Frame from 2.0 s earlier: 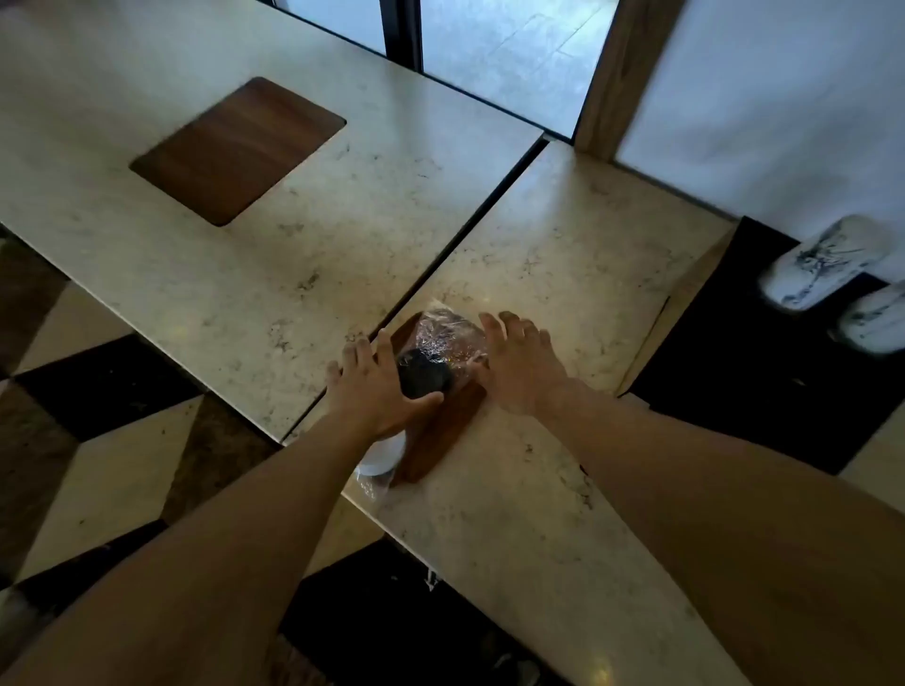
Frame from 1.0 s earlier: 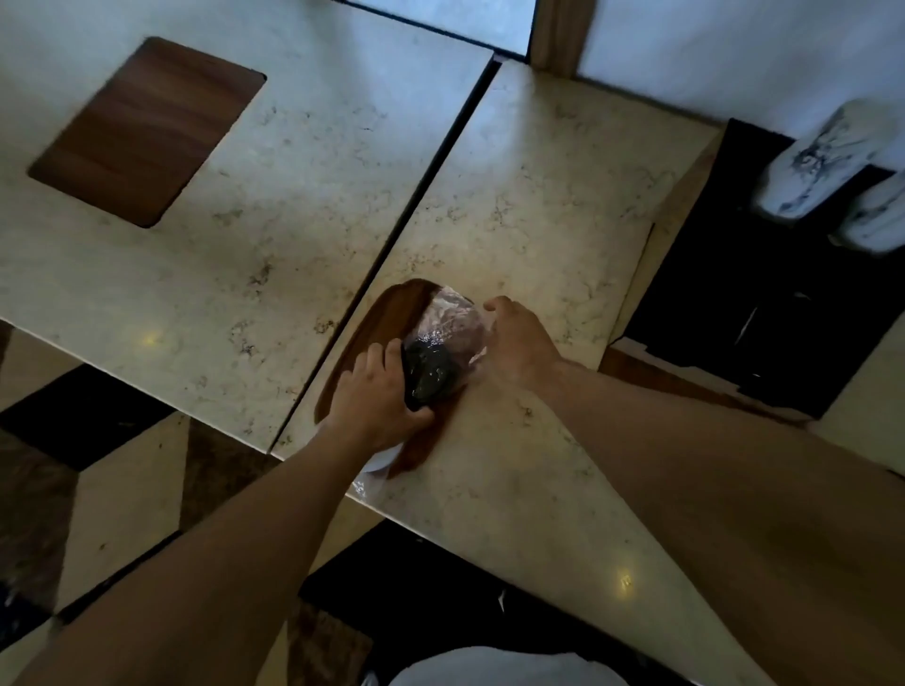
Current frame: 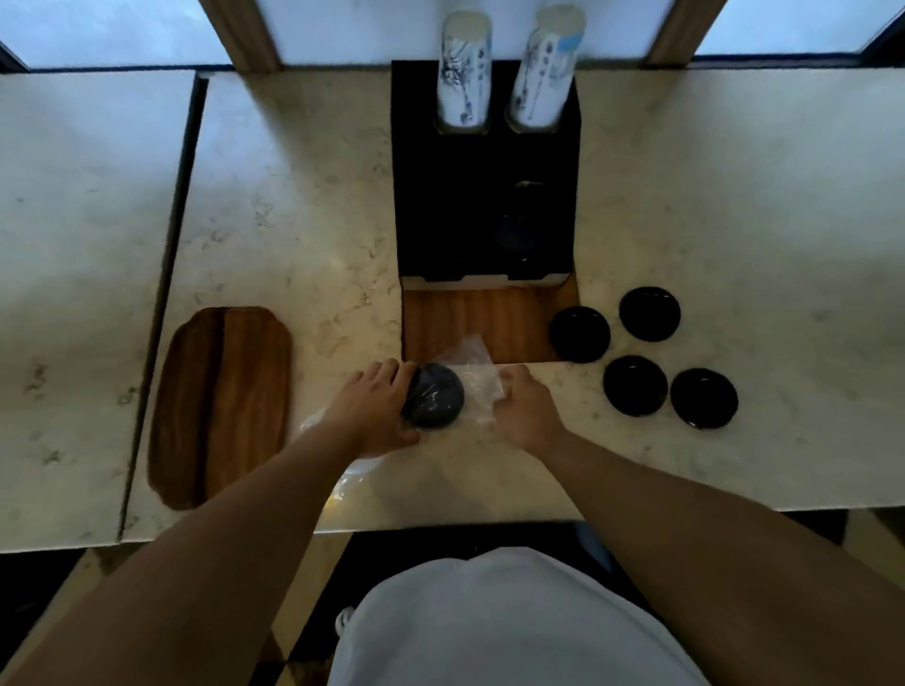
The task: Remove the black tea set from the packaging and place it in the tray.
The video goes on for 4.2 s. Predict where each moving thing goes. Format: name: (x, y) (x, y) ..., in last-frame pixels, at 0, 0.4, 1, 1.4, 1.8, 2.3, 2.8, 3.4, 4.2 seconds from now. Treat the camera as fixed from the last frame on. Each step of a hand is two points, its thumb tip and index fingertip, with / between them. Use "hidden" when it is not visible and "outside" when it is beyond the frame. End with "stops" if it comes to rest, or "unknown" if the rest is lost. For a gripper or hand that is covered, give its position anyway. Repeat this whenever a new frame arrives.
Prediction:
clear plastic bag: (438, 396) (447, 403) (460, 404) (464, 406) (470, 407) (465, 406) (438, 403) (428, 408) (441, 404)
stack of black lids: (431, 395) (443, 399) (454, 399) (455, 401) (456, 402) (453, 402) (443, 401) (445, 404) (491, 388)
stack of white lids: (339, 446) (351, 442) (355, 425) (354, 424) (354, 424) (352, 423) (340, 423) stops
left hand: (421, 435)/(412, 365) (439, 440)/(424, 357) (475, 420)/(440, 356) (475, 419)/(440, 357) (476, 420)/(441, 356) (478, 435)/(435, 350) (440, 444)/(411, 374) (430, 436)/(412, 385) (433, 439)/(417, 383)
right hand: (503, 403)/(501, 378) (507, 396)/(524, 378) (491, 379)/(505, 378) (506, 378)/(515, 386) (538, 375)/(540, 388) (521, 372)/(514, 375) (494, 392)/(488, 384) (459, 396)/(461, 400) (508, 383)/(512, 378)

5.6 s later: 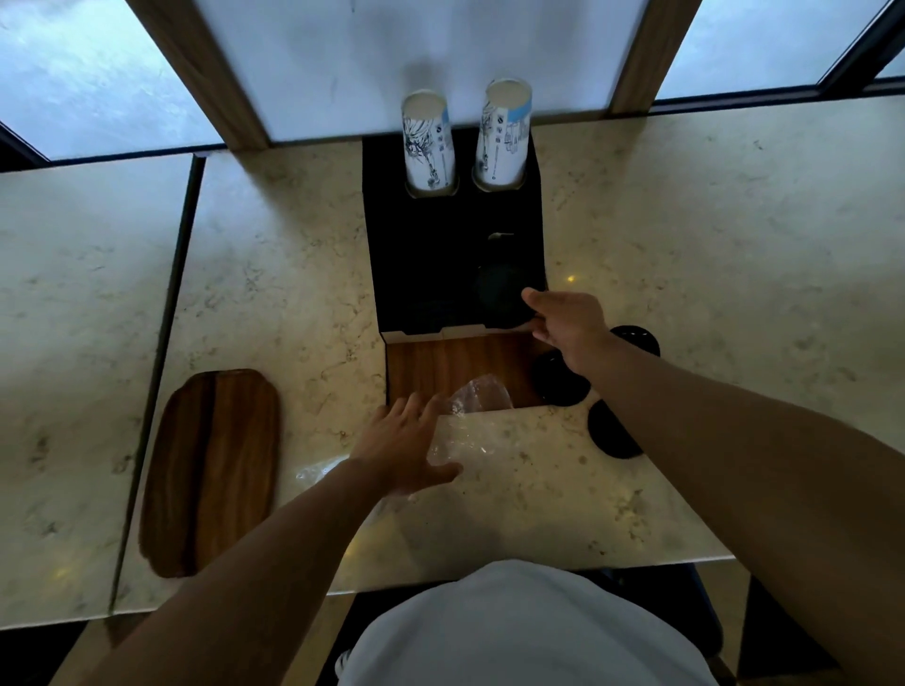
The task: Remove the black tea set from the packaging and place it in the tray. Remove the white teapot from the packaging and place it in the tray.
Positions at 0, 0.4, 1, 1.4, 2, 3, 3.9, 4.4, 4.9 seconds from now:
clear plastic bag: (452, 438) (446, 434) (445, 432) (447, 432) (446, 432) (447, 432) (422, 446) (396, 464) (387, 468)
stack of black lids: (505, 293) (494, 270) (494, 270) (493, 273) stops
stack of white lids: hidden (371, 504) (372, 502) (370, 501) (370, 502) (369, 502) (360, 494) (355, 489) (352, 487)
left hand: (463, 467)/(437, 390) (458, 458)/(433, 389) (460, 454)/(432, 391) (458, 451)/(431, 391) (458, 451)/(431, 391) (458, 452)/(431, 390) (426, 492)/(388, 412) (376, 538)/(328, 439) (350, 533)/(319, 462)
right hand: (525, 291)/(531, 298) (508, 262)/(523, 261) (515, 267)/(514, 256) (509, 264)/(512, 261) (470, 303)/(510, 251) (481, 314)/(505, 248) (506, 371)/(503, 384) (453, 438)/(431, 433) (405, 451)/(395, 449)

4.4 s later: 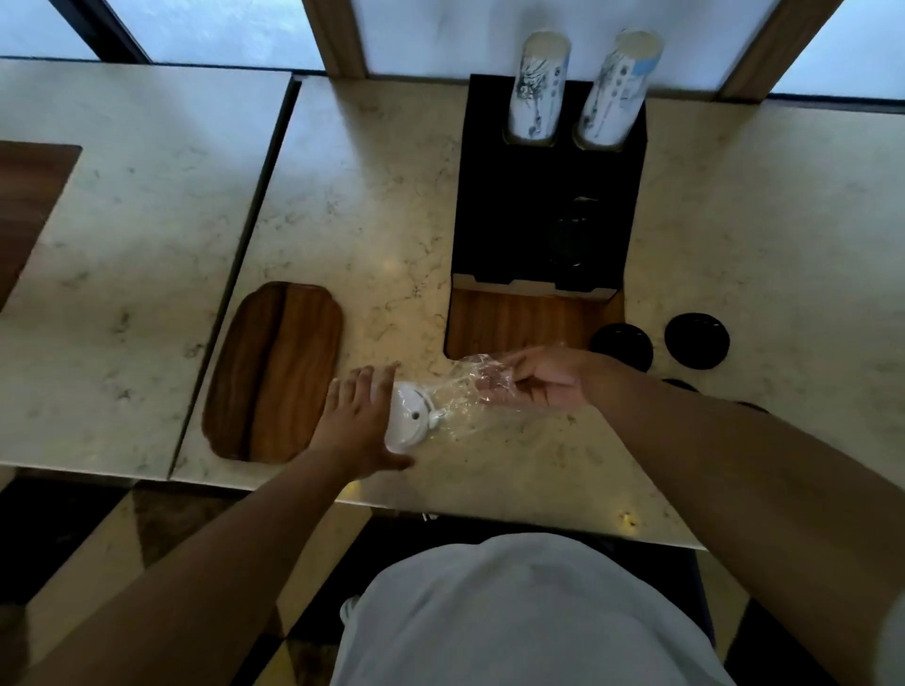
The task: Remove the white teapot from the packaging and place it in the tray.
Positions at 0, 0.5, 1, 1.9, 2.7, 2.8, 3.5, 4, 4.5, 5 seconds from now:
clear plastic bag: (447, 400) (433, 402) (439, 402) (447, 396) (451, 405) (448, 402) (464, 407) (456, 411) (377, 383) (382, 391)
stack of white lids: (404, 416) (400, 414) (410, 411) (449, 396) (504, 385) (516, 366) (514, 378) (532, 355) (516, 349) (508, 336)
left hand: (416, 464)/(386, 364) (393, 455)/(373, 385) (393, 447)/(378, 392) (396, 433)/(365, 381) (409, 452)/(365, 387) (407, 452)/(359, 388) (429, 441)/(457, 423) (423, 446)/(458, 421) (386, 413)/(382, 382) (455, 325)/(443, 343)
right hand: (507, 386)/(485, 379) (461, 387)/(448, 386) (454, 392)/(442, 399) (501, 384)/(481, 377) (534, 355)/(530, 365) (550, 347)/(549, 359) (527, 351)/(529, 368) (551, 338)/(555, 354) (536, 341)/(538, 354) (532, 330)/(529, 346)

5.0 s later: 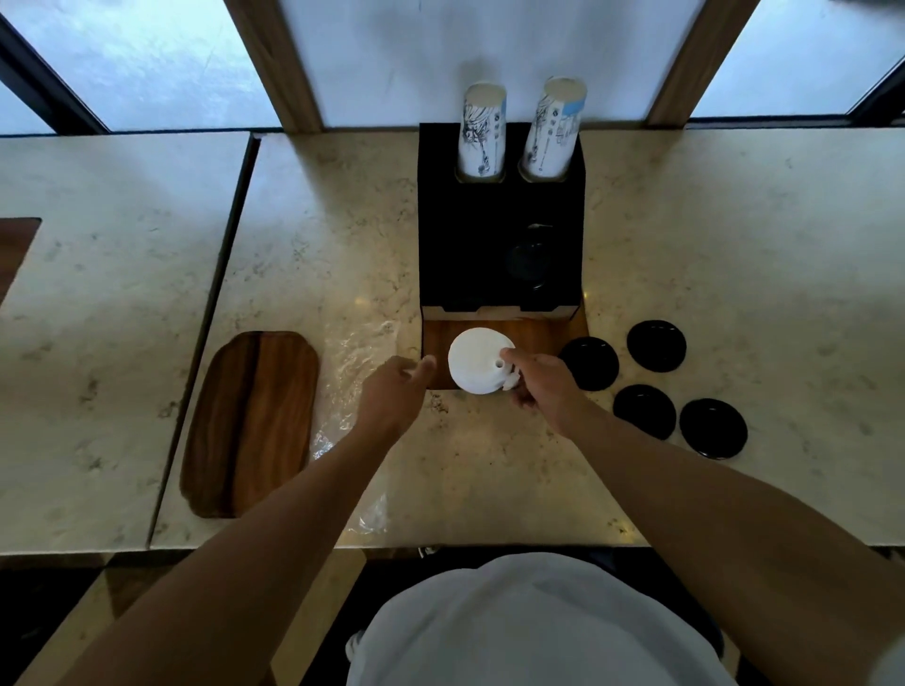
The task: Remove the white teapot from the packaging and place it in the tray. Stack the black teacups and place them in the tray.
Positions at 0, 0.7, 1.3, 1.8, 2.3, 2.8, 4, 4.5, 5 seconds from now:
stack of white lids: (481, 361) (460, 279) (459, 267) (462, 268) (463, 268) (460, 272) stops
left hand: (428, 355)/(419, 374) (434, 279)/(431, 284) (433, 267)/(442, 276) (441, 242)/(445, 269) (442, 228)/(451, 262) (446, 221)/(446, 260) (553, 354)/(557, 350) (570, 358)/(564, 358) (574, 346)/(561, 333)
right hand: (502, 352)/(502, 367) (482, 268)/(484, 291) (473, 258)/(484, 272) (451, 289)/(458, 301) (452, 282)/(459, 292) (472, 285)/(474, 287) (630, 367)/(622, 366) (598, 350)/(612, 351) (605, 340)/(613, 351)

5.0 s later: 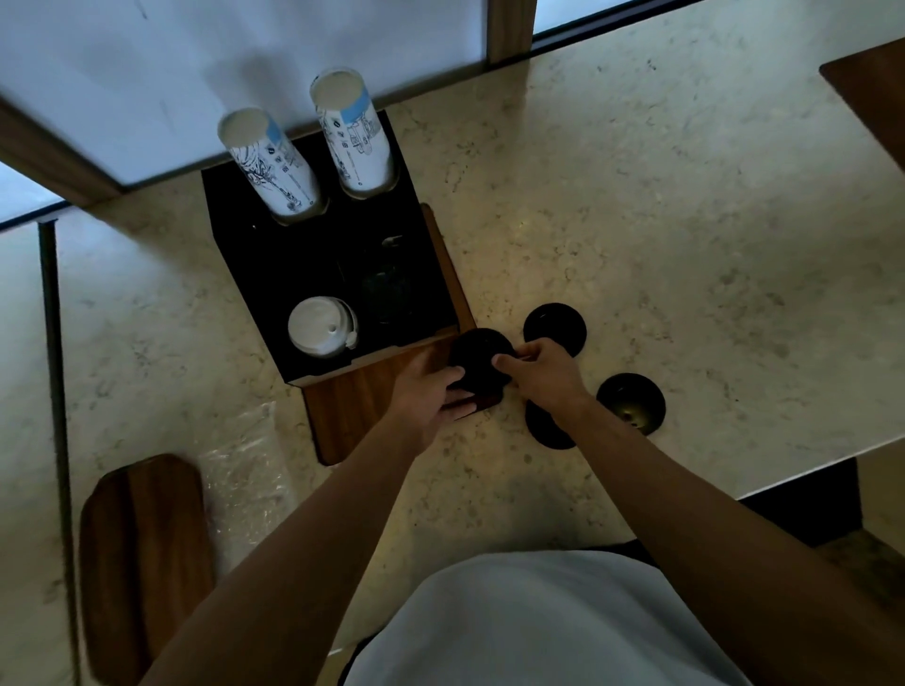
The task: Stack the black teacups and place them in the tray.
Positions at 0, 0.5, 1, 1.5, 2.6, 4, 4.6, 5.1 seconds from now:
black round lid: (481, 361) (472, 359) (468, 362) (468, 362) (467, 361) (476, 370) (469, 387) (464, 399)
black round lid: (554, 330) (551, 328) (549, 327) (505, 340) (484, 349) (475, 366) (467, 383) (463, 394)
black round lid: (552, 426) (552, 426) (552, 426) (552, 426) (552, 426) (552, 426) (554, 413) (536, 393)
left hand: (463, 373)/(450, 357) (462, 360)/(462, 352) (459, 362)/(455, 357) (459, 354)/(465, 351) (454, 351)/(473, 345) (452, 359)/(463, 358) (448, 375)/(453, 373) (452, 392)/(457, 391)
right hand: (493, 355)/(510, 358) (534, 333)/(557, 315) (531, 348)/(575, 301) (504, 374)/(521, 288) (464, 371)/(496, 319) (497, 355)/(493, 359) (551, 446)/(549, 377) (532, 431)/(538, 360)

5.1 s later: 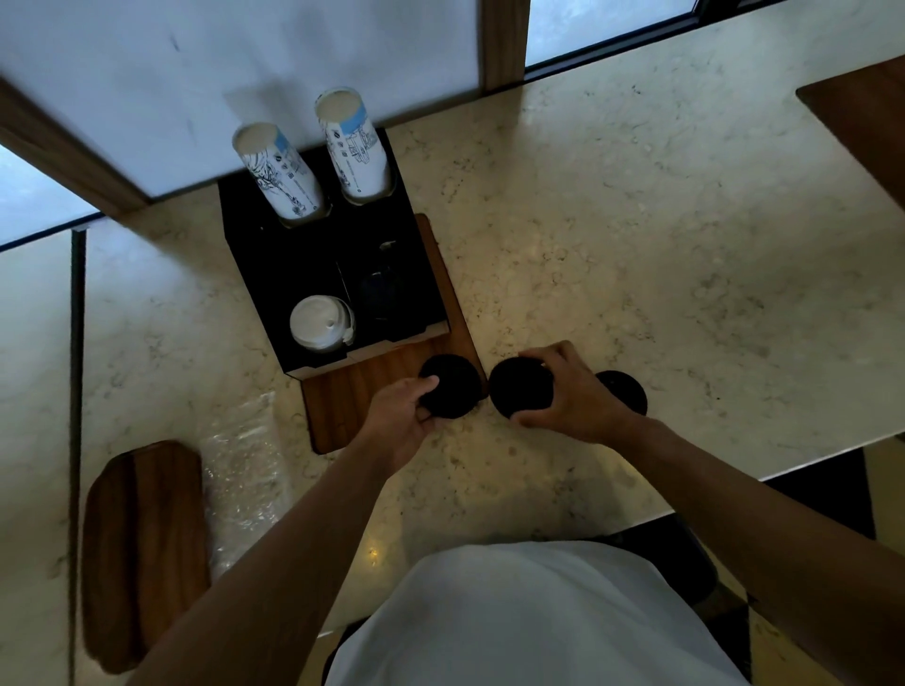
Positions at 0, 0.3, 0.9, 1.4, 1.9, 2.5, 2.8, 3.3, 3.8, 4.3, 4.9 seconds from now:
black round lid: (520, 388) (497, 354) (476, 362) (470, 368) (472, 368) (469, 372) (469, 375) (484, 385) (489, 393) (457, 393) hidden
black round lid: (621, 393) (621, 393) (621, 393) (621, 393) (621, 393) (621, 393) (621, 393) (608, 398) (552, 375) (488, 379) (439, 392)
left hand: (438, 382)/(443, 382) (445, 371)/(455, 369) (459, 359)/(464, 360) (452, 365)/(460, 362) (452, 366)/(462, 365) (451, 370)/(455, 364) (453, 373)/(456, 365) (473, 373)/(469, 367) (477, 384)/(477, 381) (458, 390)/(458, 382) (408, 387)/(427, 383)
right hand: (512, 418)/(520, 353) (481, 374)/(510, 326) (467, 388)/(485, 328) (494, 352)/(486, 350) (494, 348)/(486, 350) (487, 359)/(482, 349) (491, 361)/(490, 352) (584, 424)/(614, 370) (522, 392)/(559, 350) (474, 379)/(502, 349) (466, 378)/(463, 367)

